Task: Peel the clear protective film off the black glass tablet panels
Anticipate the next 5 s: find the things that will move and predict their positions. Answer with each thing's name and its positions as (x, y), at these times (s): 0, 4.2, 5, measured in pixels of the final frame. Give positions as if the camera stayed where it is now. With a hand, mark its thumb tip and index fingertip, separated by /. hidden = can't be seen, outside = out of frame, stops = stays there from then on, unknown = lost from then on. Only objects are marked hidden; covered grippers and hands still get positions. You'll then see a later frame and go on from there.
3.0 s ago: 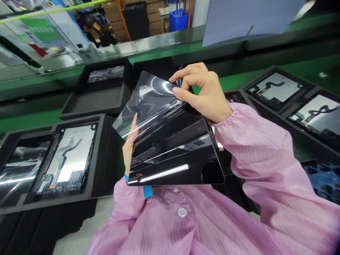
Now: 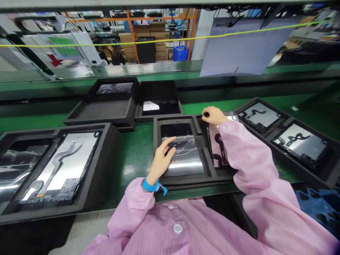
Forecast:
black glass tablet panel with clear film: (181, 149) (175, 162) (188, 156)
left hand: (175, 147)/(177, 138) (146, 146)/(143, 133) (151, 145)/(152, 132)
right hand: (202, 117)/(204, 116) (191, 116)/(204, 126) (190, 115)/(198, 123)

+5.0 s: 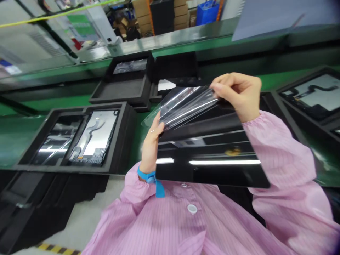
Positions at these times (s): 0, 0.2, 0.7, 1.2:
black glass tablet panel with clear film: (205, 138) (205, 137) (174, 135) hidden
black glass tablet panel with clear film: (57, 139) (57, 139) (57, 139) (43, 127)
left hand: (163, 123)/(164, 110) (163, 123)/(161, 104) (143, 128)/(143, 111) (41, 137)/(46, 113)
right hand: (212, 88)/(222, 99) (215, 86)/(224, 98) (194, 108)/(197, 109) unknown

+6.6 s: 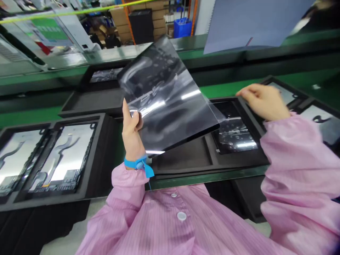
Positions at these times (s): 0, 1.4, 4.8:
black glass tablet panel with clear film: (234, 129) (209, 110) (188, 135)
black glass tablet panel with clear film: (166, 99) (163, 134) (163, 134)
left hand: (140, 113)/(130, 96) (191, 142)/(177, 116) unknown
right hand: (239, 93)/(234, 98) (259, 46)/(225, 53) (189, 93)/(198, 100)

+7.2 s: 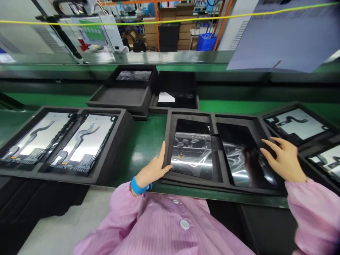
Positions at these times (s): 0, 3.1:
left hand: (171, 164)/(162, 143) (169, 147)/(170, 133)
right hand: (265, 148)/(265, 140) (194, 182)/(190, 187)

